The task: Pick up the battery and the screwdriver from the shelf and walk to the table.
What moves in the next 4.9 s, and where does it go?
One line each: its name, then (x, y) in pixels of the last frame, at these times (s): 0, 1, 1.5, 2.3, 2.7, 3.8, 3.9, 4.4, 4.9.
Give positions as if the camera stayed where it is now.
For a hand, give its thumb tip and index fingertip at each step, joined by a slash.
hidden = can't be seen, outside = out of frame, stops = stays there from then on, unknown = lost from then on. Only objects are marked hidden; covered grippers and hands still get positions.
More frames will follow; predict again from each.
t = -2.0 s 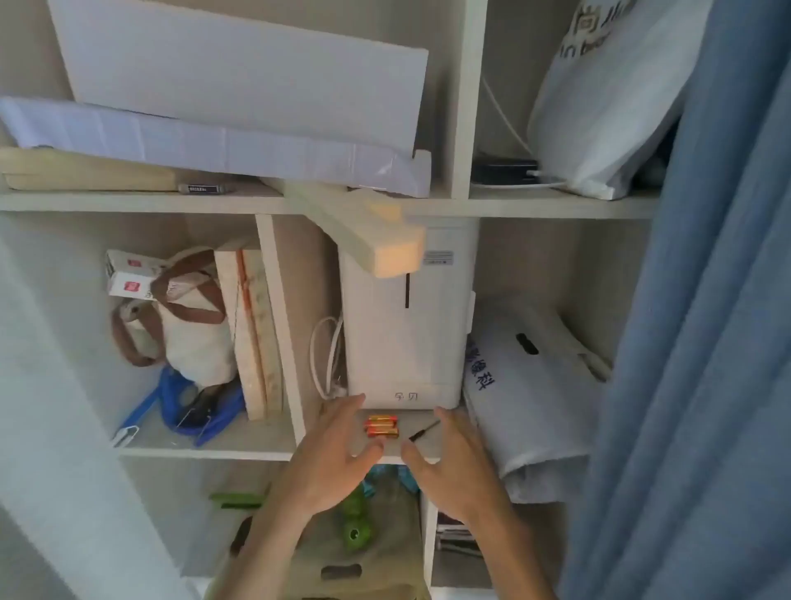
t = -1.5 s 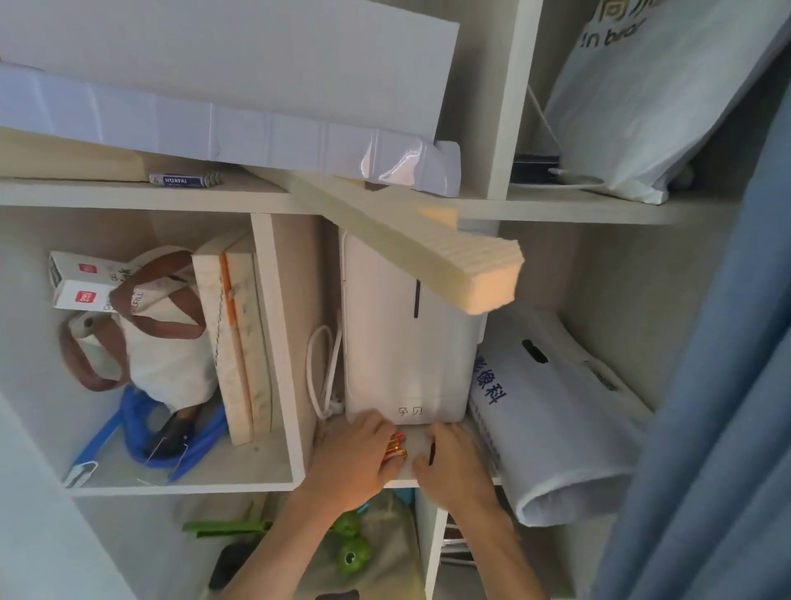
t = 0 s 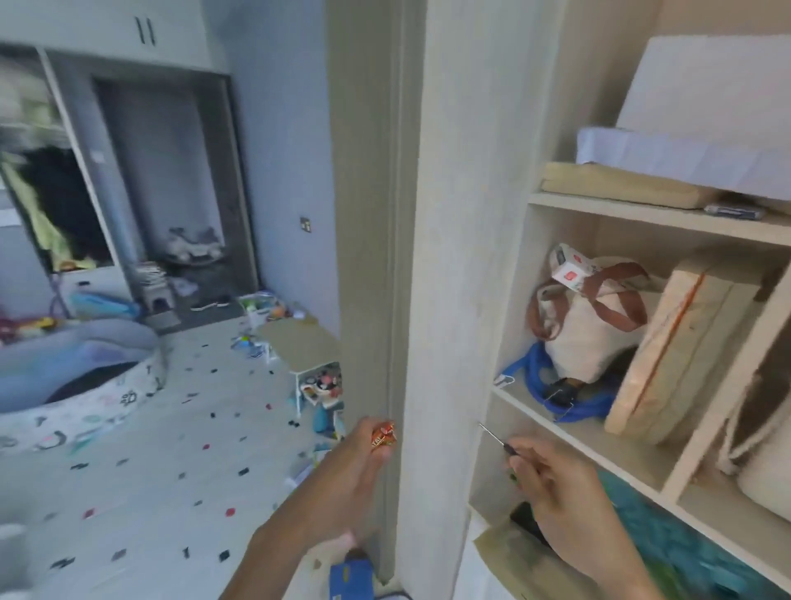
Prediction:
small black screwdriver: (506, 447) (156, 320) (144, 269) (158, 228) (202, 220) (281, 251) (287, 262) (302, 318) (298, 331)
bunch of orange batteries: (383, 434) (46, 345) (57, 284) (104, 227) (165, 210) (271, 240) (279, 252) (293, 310) (288, 326)
left hand: (386, 443)/(392, 433) (52, 348)/(49, 352) (61, 286)/(58, 287) (106, 225)/(104, 230) (166, 213)/(166, 215) (274, 246)/(275, 247) (282, 258)/(283, 258) (296, 315)/(296, 315) (291, 330)/(294, 331)
right hand: (521, 466)/(503, 460) (158, 326)/(152, 325) (147, 271)/(142, 270) (160, 229)/(157, 231) (202, 221)/(199, 220) (281, 254)/(281, 253) (287, 265)/(287, 264) (302, 320)/(303, 319) (298, 333)/(298, 333)

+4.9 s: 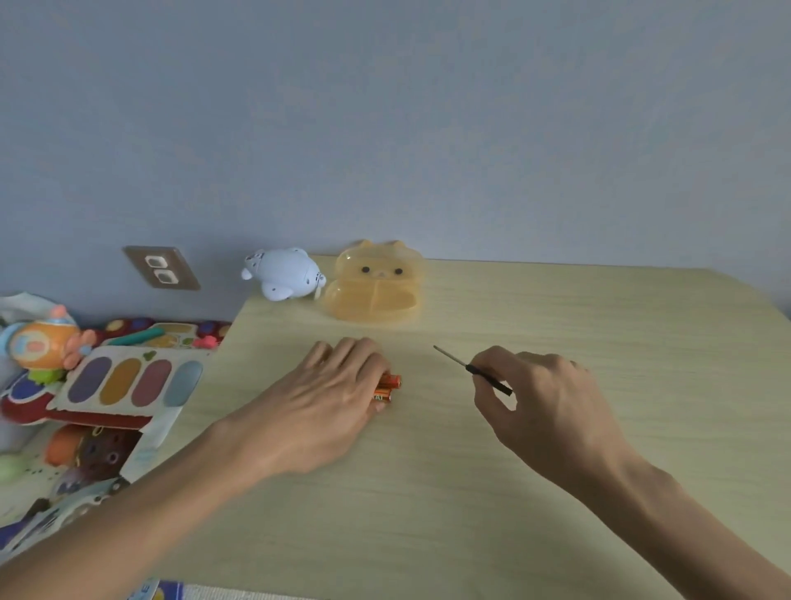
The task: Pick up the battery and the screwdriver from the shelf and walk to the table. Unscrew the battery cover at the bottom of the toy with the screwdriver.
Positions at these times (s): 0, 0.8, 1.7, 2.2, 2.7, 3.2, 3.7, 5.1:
small black screwdriver: (475, 370) (466, 373) (500, 359) (533, 411) (499, 430) (497, 437) (492, 444) (501, 426)
bunch of orange batteries: (386, 388) (352, 394) stops
light blue plastic toy: (285, 273) (285, 273) (289, 296) (455, 441) (447, 452) (444, 455) (446, 457) (452, 450)
light blue battery cover: hidden hidden hidden (472, 443) (465, 458) (462, 462) (464, 465) (470, 457)
left hand: (381, 395)/(376, 382) (368, 342)/(375, 301) (294, 342)/(297, 263) (471, 489)/(453, 382) (460, 500)/(447, 409) (459, 500)/(449, 406) (467, 504)/(454, 415) (476, 488)/(451, 405)
right hand: (479, 376)/(478, 375) (471, 383)/(469, 380) (511, 373)/(498, 371) (563, 432)/(551, 408) (501, 461)/(496, 446) (514, 457)/(502, 450) (494, 428)/(541, 457) (537, 419)/(534, 449)

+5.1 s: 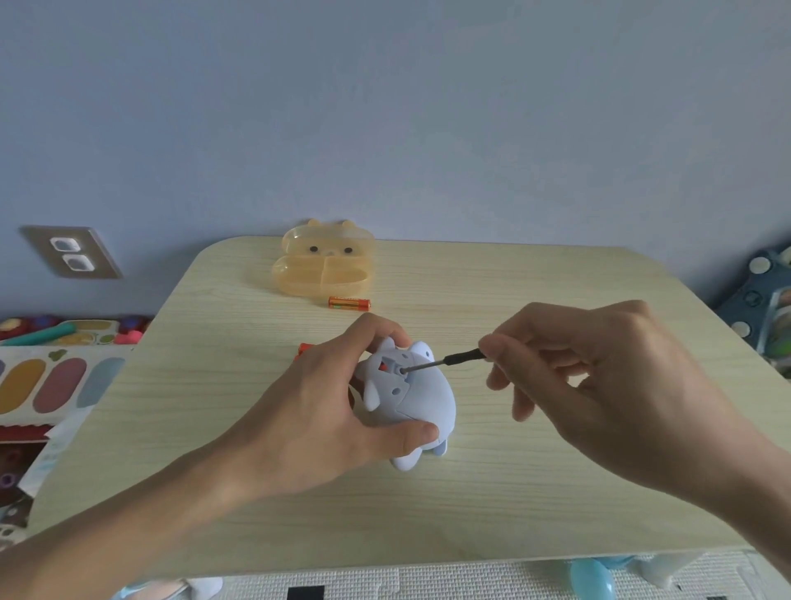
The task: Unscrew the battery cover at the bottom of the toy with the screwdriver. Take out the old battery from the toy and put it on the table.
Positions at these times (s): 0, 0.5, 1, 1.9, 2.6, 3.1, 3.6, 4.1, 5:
small black screwdriver: (459, 359) (460, 360) (503, 371) hidden hidden (495, 368) stops
light blue plastic toy: (410, 401) (407, 400) (398, 398) (403, 397) (405, 401) (398, 398) (410, 398) (415, 394) (408, 421)
light blue battery cover: (429, 397) (426, 397) (411, 391) (420, 386) (423, 391) (530, 368) (569, 404) stops
dark blue battery: hidden hidden hidden hidden hidden (408, 375) (416, 373) (417, 368) (396, 391)
dark blue battery: hidden hidden hidden hidden hidden (405, 394) (416, 393) (420, 388) (404, 416)
dark blue battery: hidden hidden hidden hidden hidden (402, 414) (412, 415) (417, 409) (409, 432)
left hand: (435, 433)/(408, 358) (435, 432)/(404, 356) (416, 426)/(405, 355) (422, 423)/(401, 371) (423, 436)/(414, 376) (411, 434)/(387, 364) (414, 435)/(394, 363) (422, 437)/(400, 357) (435, 468)/(426, 391)
right hand: (492, 346)/(489, 377) (489, 351)/(490, 378) (523, 380)/(521, 382) (408, 414)/(371, 372) (401, 429)/(368, 371) (530, 413)/(514, 348) (514, 478)/(490, 351) (449, 442)/(432, 347) (433, 453)/(411, 385)

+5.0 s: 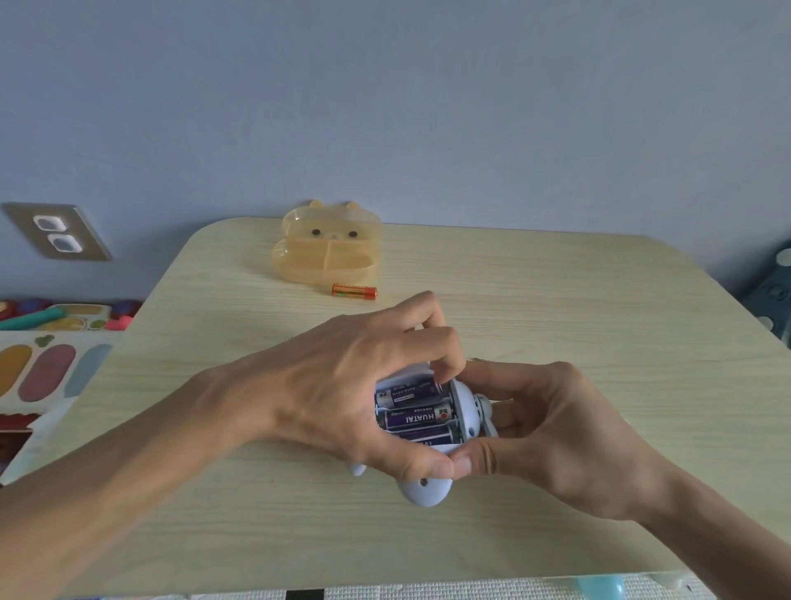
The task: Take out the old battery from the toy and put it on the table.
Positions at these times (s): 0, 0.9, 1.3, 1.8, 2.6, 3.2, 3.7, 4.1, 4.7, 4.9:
light blue plastic toy: (420, 423) (416, 426) (417, 422) (419, 421) (409, 423) (395, 429) (399, 433) (401, 436) stops
dark blue battery: (409, 391) (347, 233) (307, 250) stops
dark blue battery: (417, 417) (418, 415) (419, 413) (419, 411) (417, 414) (405, 422) (408, 428) (415, 426) (419, 420) (422, 376)
dark blue battery: (421, 435) (417, 439) (419, 436) (418, 434) (414, 436) (401, 441) (402, 448) (405, 450) (410, 452) (411, 451)
left hand: (453, 479)/(443, 392) (346, 253)/(353, 242) (305, 254)/(310, 252) (375, 436)/(396, 332) (381, 461)/(403, 363) (367, 461)/(390, 370) (367, 464)/(400, 380) (371, 461)/(395, 395) (373, 465)/(401, 375) (375, 463)/(395, 372)
right hand: (448, 459)/(424, 383) (449, 475)/(431, 370) (453, 477)/(435, 368) (454, 472)/(439, 366) (431, 478)/(401, 409) (409, 483)/(376, 430) (406, 503)/(367, 427) (403, 508)/(376, 426) (422, 439)/(421, 410) (429, 396)/(426, 372)

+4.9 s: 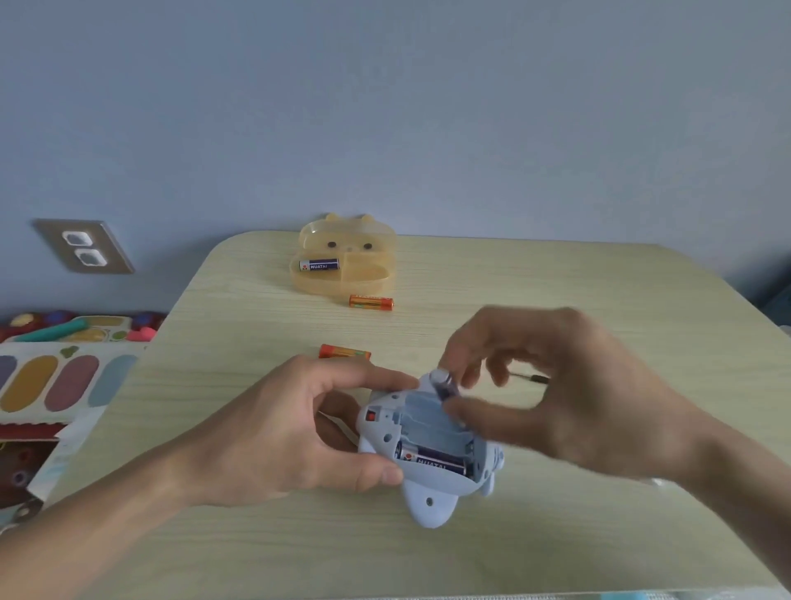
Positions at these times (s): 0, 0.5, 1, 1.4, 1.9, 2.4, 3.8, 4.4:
light blue plastic toy: (429, 445) (417, 436) (415, 434) (427, 417) (456, 445) (459, 462) (444, 447) (445, 460)
dark blue battery: (445, 386) (302, 256) (320, 272) stops
dark blue battery: (434, 461) (422, 454) (419, 450) (432, 434) (458, 462) (450, 472) (450, 466) (446, 479)
left hand: (398, 473)/(416, 382) (387, 463)/(403, 380) (384, 460)/(400, 378) (393, 455)/(411, 358) (449, 504)/(466, 409) (496, 532)/(503, 481) (422, 501)/(462, 385) (442, 583)/(485, 487)
right hand: (453, 407)/(449, 382) (313, 257)/(305, 255) (322, 252)/(321, 240) (498, 540)/(459, 393) (491, 515)/(468, 384) (487, 502)/(466, 396) (482, 495)/(478, 422) (463, 508)/(467, 430)

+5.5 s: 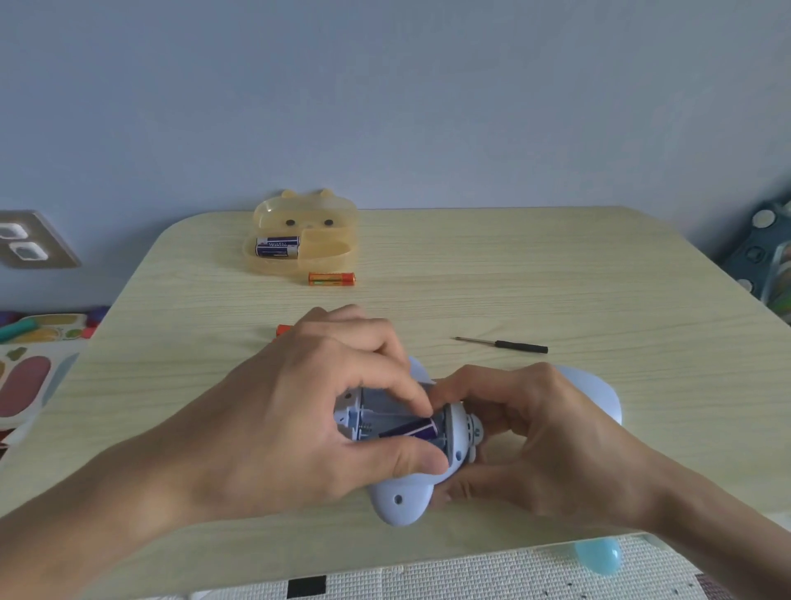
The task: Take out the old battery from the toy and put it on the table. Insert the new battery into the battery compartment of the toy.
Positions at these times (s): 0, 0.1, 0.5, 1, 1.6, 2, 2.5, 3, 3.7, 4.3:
single orange battery: (331, 278) (331, 278) (331, 278) (331, 278) (331, 278) (331, 278) (331, 278) (332, 278) (401, 300) (402, 371)
light blue plastic toy: (403, 435) (402, 438) (399, 441) (401, 433) (403, 434) (402, 437) (395, 433) (388, 433) stops
dark blue battery: (409, 432) (413, 434) (423, 371) (285, 249) (280, 259) stops
left hand: (449, 468)/(432, 421) (448, 467)/(425, 428) (431, 400)/(416, 389) (278, 251)/(282, 244) (318, 300)/(320, 287) (377, 507)/(388, 363) (362, 478)/(370, 366) (361, 483)/(372, 367) (354, 483)/(374, 372) (357, 475)/(375, 367)
right hand: (425, 482)/(415, 404) (423, 485)/(413, 407) (421, 480)/(413, 400) (424, 505)/(415, 410) (433, 474)/(426, 406) (435, 486)/(427, 413) (385, 283)/(377, 275) (326, 278)/(324, 263) (413, 304)/(398, 294) (411, 372)/(397, 342)

